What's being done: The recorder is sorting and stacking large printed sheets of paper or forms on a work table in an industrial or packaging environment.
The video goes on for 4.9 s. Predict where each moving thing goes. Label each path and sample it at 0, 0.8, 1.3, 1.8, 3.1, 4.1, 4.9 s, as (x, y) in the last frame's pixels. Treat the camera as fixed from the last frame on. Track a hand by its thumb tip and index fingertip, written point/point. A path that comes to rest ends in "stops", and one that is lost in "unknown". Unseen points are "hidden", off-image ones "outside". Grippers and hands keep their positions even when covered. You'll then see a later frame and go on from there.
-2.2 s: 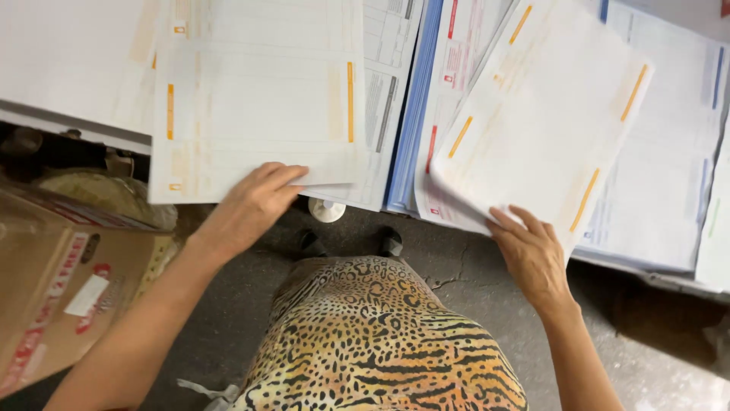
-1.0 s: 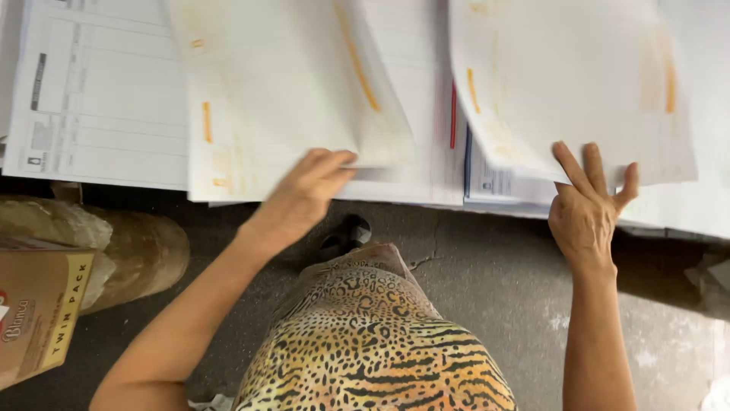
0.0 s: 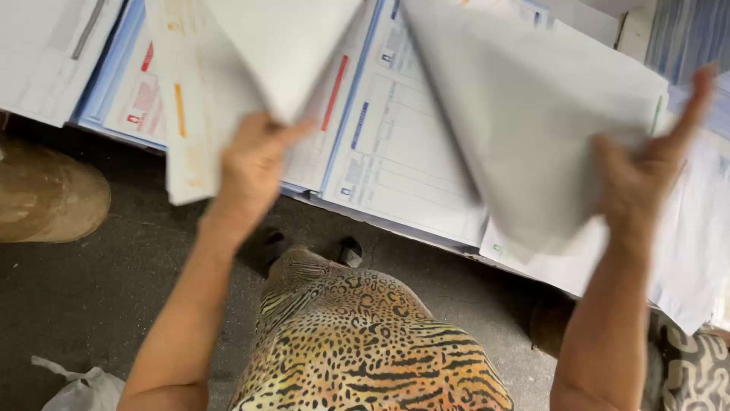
set of printed forms with orange top sheet: (542, 120) (614, 154) (562, 162) (714, 127) (685, 154) (592, 139) (727, 229)
set of printed forms with orange top sheet: (251, 74) (389, 110) (373, 84) (449, 147) (685, 154) (592, 139) (727, 229)
left hand: (283, 140)/(305, 121) (393, 192)/(385, 184) (311, 145)/(306, 128) (429, 265)/(434, 261) (493, 5)/outside (518, 90)/(546, 28) (389, 157)/(365, 112)
right hand: (572, 142)/(643, 81) (577, 238)/(577, 232) (554, 241)/(555, 233) (615, 190)/(575, 162) outside (690, 213)/(701, 207) (697, 157)/outside

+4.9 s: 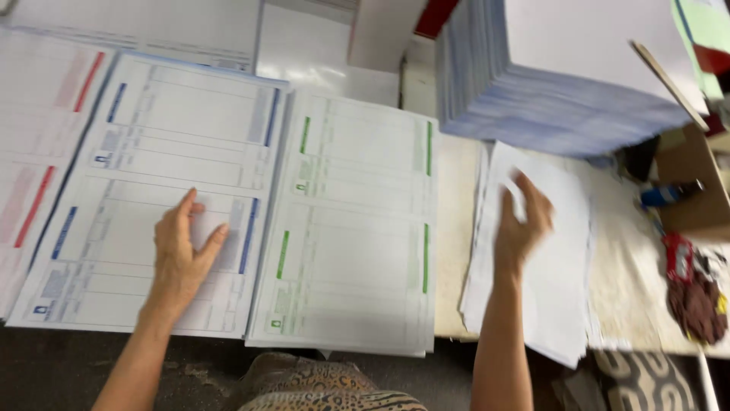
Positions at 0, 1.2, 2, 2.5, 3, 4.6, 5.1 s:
left hand: (227, 230)/(195, 192) (221, 259)/(201, 234) (59, 402)/(54, 370) outside outside outside outside
right hand: (504, 193)/(518, 175) (318, 23)/(320, 21) (117, 370)/(109, 358) outside/(11, 306) outside outside outside

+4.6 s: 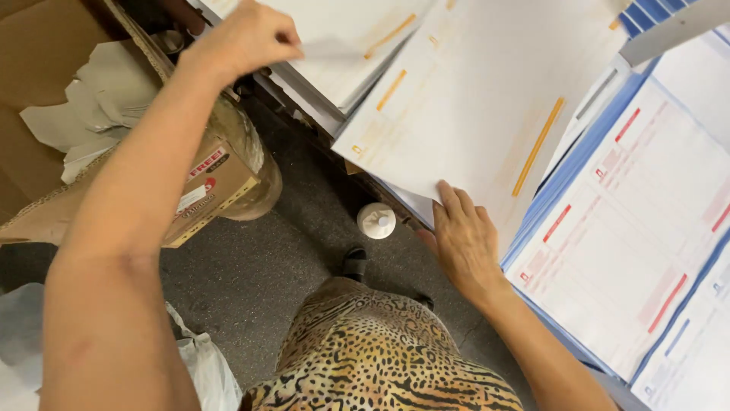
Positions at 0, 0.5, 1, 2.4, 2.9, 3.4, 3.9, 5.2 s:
set of printed forms with orange top sheet: (479, 97) (494, 117) hidden (685, 327) (617, 287) (608, 297) (729, 354) outside
set of printed forms with orange top sheet: (342, 34) (293, 7) (430, 83) (477, 159) (468, 157) (509, 170) (516, 205) (562, 243)
left hand: (296, 55)/(295, 47) outside/(334, 16) (405, 189)/(411, 182) (444, 249)/(451, 249) (438, 214)/(434, 206) (474, 205)/(472, 189) (475, 288)/(490, 293) (505, 333)/(508, 332)
right hand: (422, 225)/(436, 202) (439, 204)/(449, 214) unknown

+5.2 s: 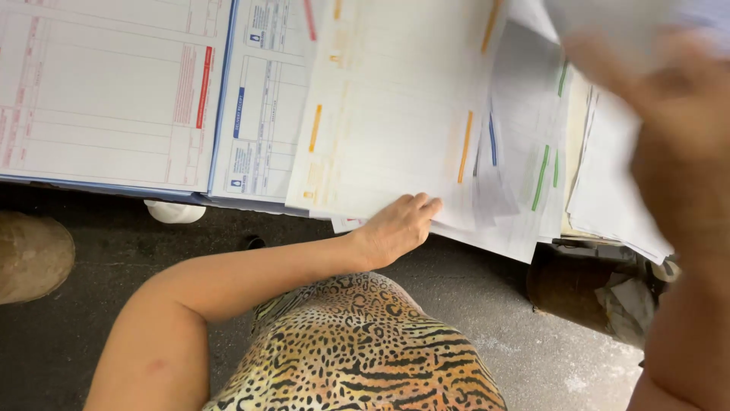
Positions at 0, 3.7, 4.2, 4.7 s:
set of printed forms with orange top sheet: (610, 29) hidden hidden (552, 84)
set of printed forms with orange top sheet: hidden (14, 95) (19, 57) (206, 77)
left hand: (412, 220)/(414, 218) (109, 172)/(115, 171) outside (268, 184)/(271, 171)

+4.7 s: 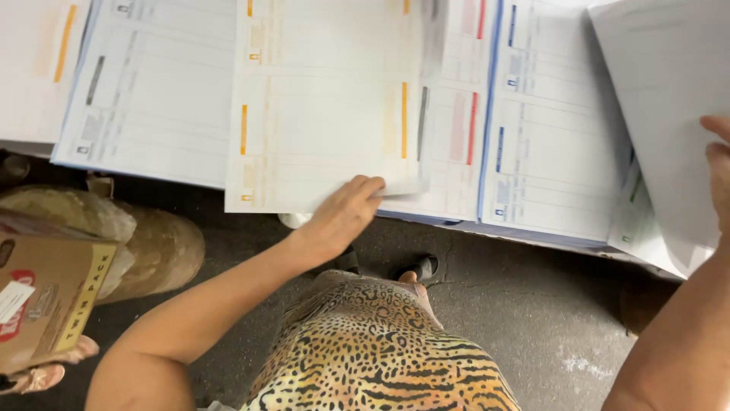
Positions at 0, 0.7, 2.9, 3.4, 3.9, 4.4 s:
set of printed forms with orange top sheet: (673, 114) (651, 146) hidden (559, 143) (598, 146) (595, 145)
set of printed forms with orange top sheet: (325, 97) (300, 91) (457, 136) (411, 161) (452, 164) (465, 177)
left hand: (373, 205)/(376, 192) (304, 147)/(295, 144) (503, 245)/(529, 242) (520, 258)/(518, 251) (538, 259)/(534, 254) (547, 256)/(535, 247)
right hand: (714, 156)/(711, 129) (686, 158)/(686, 132) unknown

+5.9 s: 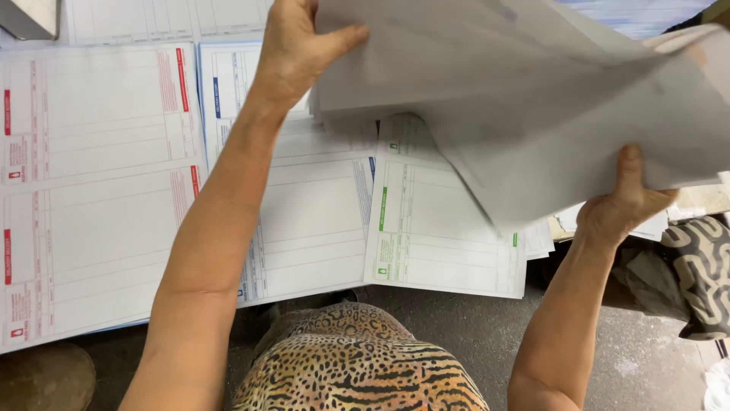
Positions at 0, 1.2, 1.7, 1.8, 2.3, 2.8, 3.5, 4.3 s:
set of printed forms with orange top sheet: (519, 103) (569, 103) (600, 121) (592, 120) hidden hidden hidden hidden
set of printed forms with orange top sheet: (519, 103) (569, 103) (600, 121) (592, 120) hidden hidden hidden hidden
right hand: (626, 149)/(665, 134) (627, 160)/(658, 144) (619, 205)/(642, 198) (617, 191)/(632, 192) (492, 53)/(487, 66) (7, 307)/(3, 298) outside outside

